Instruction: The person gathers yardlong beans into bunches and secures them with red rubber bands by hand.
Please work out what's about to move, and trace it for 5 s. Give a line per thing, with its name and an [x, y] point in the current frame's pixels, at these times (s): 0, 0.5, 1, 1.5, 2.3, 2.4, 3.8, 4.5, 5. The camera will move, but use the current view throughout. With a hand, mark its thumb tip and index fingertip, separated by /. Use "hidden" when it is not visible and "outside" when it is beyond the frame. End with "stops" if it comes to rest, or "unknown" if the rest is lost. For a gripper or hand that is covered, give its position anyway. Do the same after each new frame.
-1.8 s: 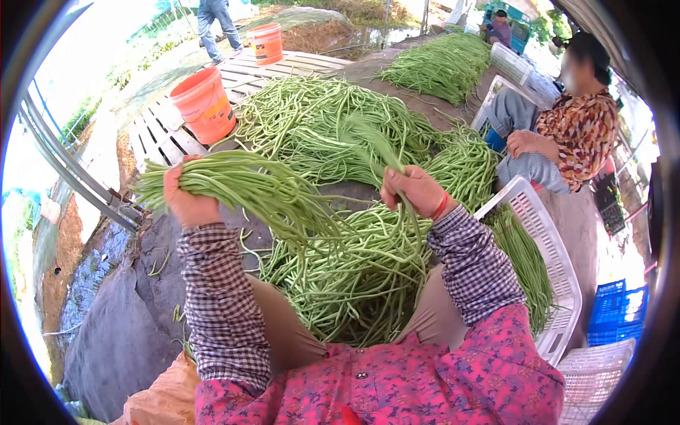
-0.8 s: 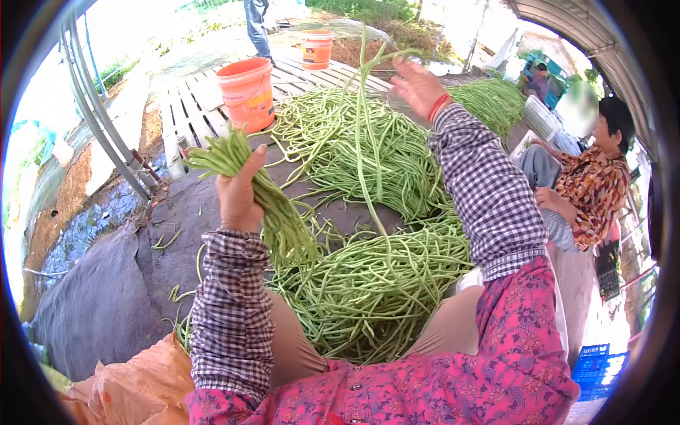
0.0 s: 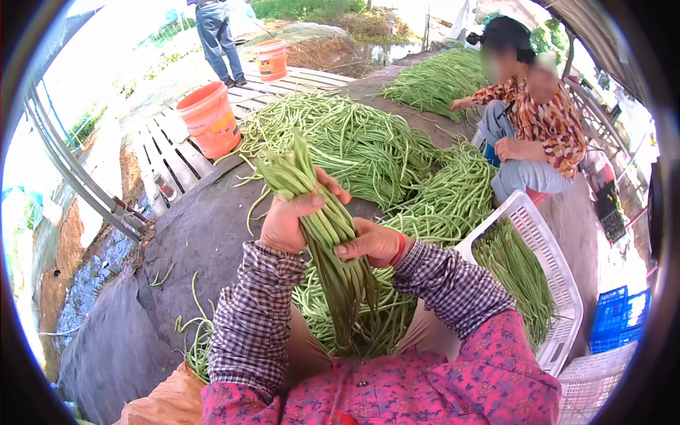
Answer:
bunch of yardlong beans with red rubber band: [327, 225] [312, 207] [323, 223] [322, 222] [302, 208] [303, 211] [286, 207] [277, 213] [302, 203]
few loose yardlong beans: hidden hidden hidden hidden [332, 226] [345, 220] [348, 218] [398, 204] [352, 210]
left hand: [315, 196]/[321, 171] [301, 181]/[299, 160] [331, 210]/[326, 179] [321, 190]/[317, 175] [280, 181]/[280, 163] [282, 183]/[284, 166] [215, 163]/[223, 163] [207, 171]/[213, 171] [273, 163]/[275, 161]
right hand: [332, 251]/[317, 238] [390, 187]/[373, 196] [366, 235]/[347, 220] [340, 215]/[341, 219] [334, 235]/[333, 228] [341, 227]/[336, 224] [339, 217]/[337, 216] [400, 208]/[395, 220] [328, 221]/[328, 206]

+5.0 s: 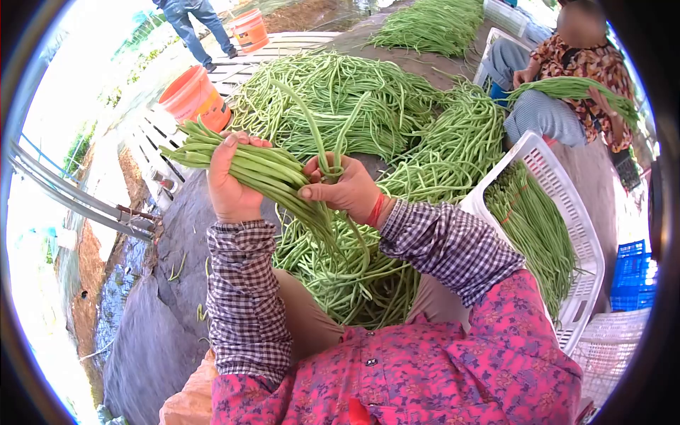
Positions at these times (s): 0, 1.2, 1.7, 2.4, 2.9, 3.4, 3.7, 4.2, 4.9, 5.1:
bunch of yardlong beans with red rubber band: [271, 175] [288, 186] [287, 179] [266, 186] [285, 181] [289, 183] [292, 183] [298, 191] [199, 195] [221, 202]
few loose yardlong beans: [333, 172] [364, 144] [335, 172] [406, 145] [341, 169] [336, 170] [339, 164] [341, 160] [476, 77] [499, 72]
left hand: [230, 139]/[233, 136] [262, 150]/[259, 137] [273, 145]/[268, 138] [228, 159]/[226, 145] [261, 155]/[256, 133] [268, 154]/[270, 131] [281, 155]/[281, 133] [297, 169]/[290, 144] [183, 176]/[172, 168] [178, 173]/[174, 169]
right hand: [305, 189]/[306, 172] [330, 156]/[326, 158] [314, 186]/[313, 180] [396, 118]/[399, 144] [315, 188]/[315, 175] [311, 188]/[306, 183] [321, 171]/[311, 172] [318, 168]/[318, 178] outside [472, 58]/[474, 58]

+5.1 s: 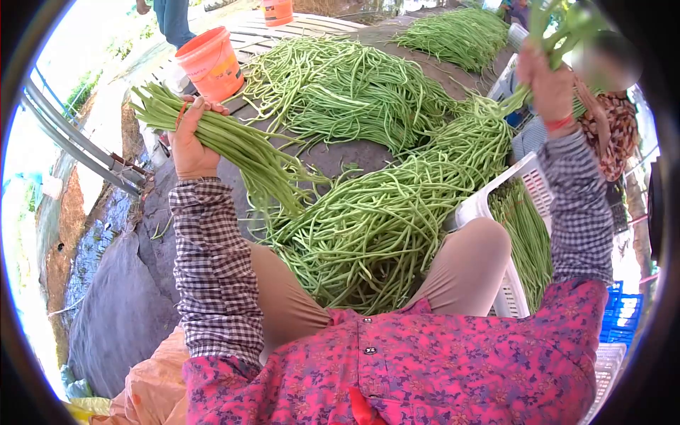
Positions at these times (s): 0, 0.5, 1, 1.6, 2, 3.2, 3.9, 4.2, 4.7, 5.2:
bunch of yardlong beans with red rubber band: [236, 143] [282, 128] [307, 123] [301, 119] [274, 122] [271, 131] [271, 128] [273, 130] [266, 124] [308, 131]
left hand: [198, 102]/[194, 98] [241, 81]/[240, 71] [262, 78]/[266, 75] [267, 80]/[263, 74] [211, 89]/[214, 87] [190, 90]/[190, 87] [205, 87]/[203, 85] [206, 88]/[204, 87] [216, 87]/[214, 79] [318, 99]/[310, 84]
right hand: [511, 62]/[511, 63] [390, 166]/[382, 160] [366, 167]/[360, 153] [358, 156]/[355, 155] [430, 180]/[422, 176] [366, 161]/[359, 162] [377, 155]/[368, 156] [382, 153]/[378, 154] [389, 157]/[382, 160] [397, 150]/[403, 133]

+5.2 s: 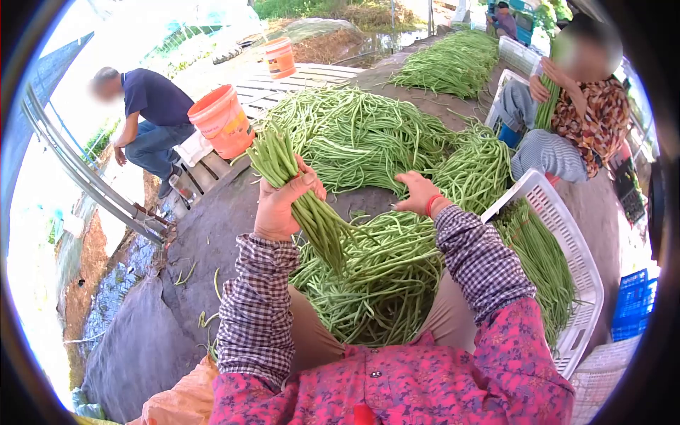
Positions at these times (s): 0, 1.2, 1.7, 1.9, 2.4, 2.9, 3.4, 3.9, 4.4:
bunch of yardlong beans with red rubber band: [304, 202] [317, 193] [335, 201] [337, 198] [338, 191] [336, 198] [342, 201] [342, 207] [339, 206]
left hand: [308, 175]/[302, 162] [298, 156]/[301, 152] [340, 166]/[335, 164] [321, 158]/[333, 163] [301, 155]/[330, 154] [314, 158]/[331, 166] [339, 177]/[330, 160] [339, 191]/[335, 159] [340, 188]/[336, 166]
right hand: [393, 198]/[397, 181] [390, 224]/[391, 214] [337, 209]/[348, 199] [343, 204]/[349, 198] [349, 190]/[350, 181] [343, 205]/[350, 200] [359, 202]/[362, 197] [346, 197]/[350, 183] [354, 205]/[356, 195]

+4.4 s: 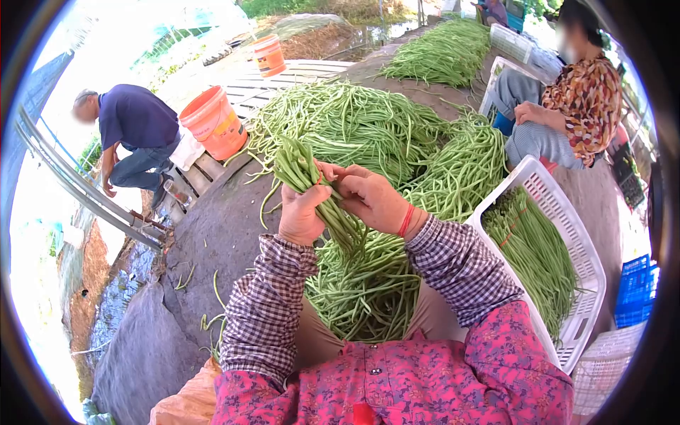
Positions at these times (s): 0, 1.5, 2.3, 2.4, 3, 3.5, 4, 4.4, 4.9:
bunch of yardlong beans with red rubber band: [327, 208] [332, 202] [321, 184] [323, 186] [326, 203] [327, 198] [347, 173] [354, 180] [363, 177]
left hand: [327, 190]/[322, 168] [341, 195]/[341, 180] [306, 157]/[305, 131] [306, 149]/[308, 132] [312, 158]/[325, 163] [328, 174]/[329, 159] [353, 175]/[359, 160] [341, 185]/[348, 161] [362, 178]/[364, 159]
right hand: [343, 206]/[344, 196] [365, 176]/[367, 172] [330, 215]/[317, 197] [327, 218]/[315, 203] [326, 246]/[322, 207] [353, 219]/[351, 175] [351, 212]/[342, 189] [382, 171]/[373, 167] [393, 158]/[380, 164]

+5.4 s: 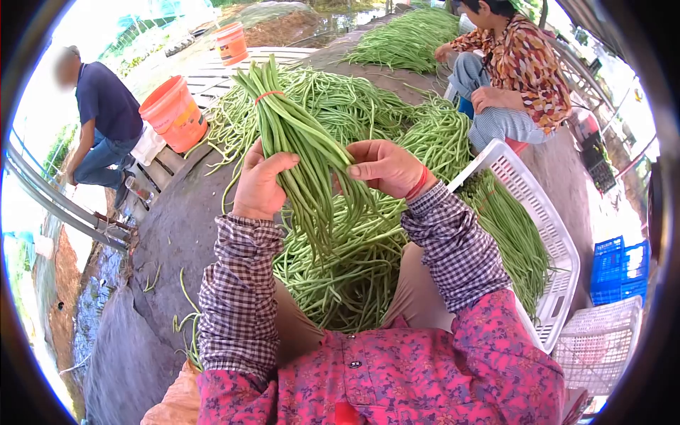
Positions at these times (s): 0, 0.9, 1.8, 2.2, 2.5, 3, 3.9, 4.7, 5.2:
bunch of yardlong beans with red rubber band: [304, 157] [298, 160] [306, 161] [312, 172] [315, 174] [450, 169] [637, 257] [503, 214] [501, 208]
left hand: [293, 157]/[294, 129] [276, 158]/[287, 109] [279, 147]/[287, 111] [287, 137]/[290, 118] [317, 156]/[325, 129] [408, 247]/[417, 227] [495, 287]/[508, 266] [363, 247]/[366, 234] [322, 184]/[326, 179]
right hand: [350, 166]/[333, 158] [365, 181]/[351, 170] [347, 183]/[325, 169] [336, 221]/[319, 191] [389, 173]/[357, 140] [465, 46]/[428, 48] unknown

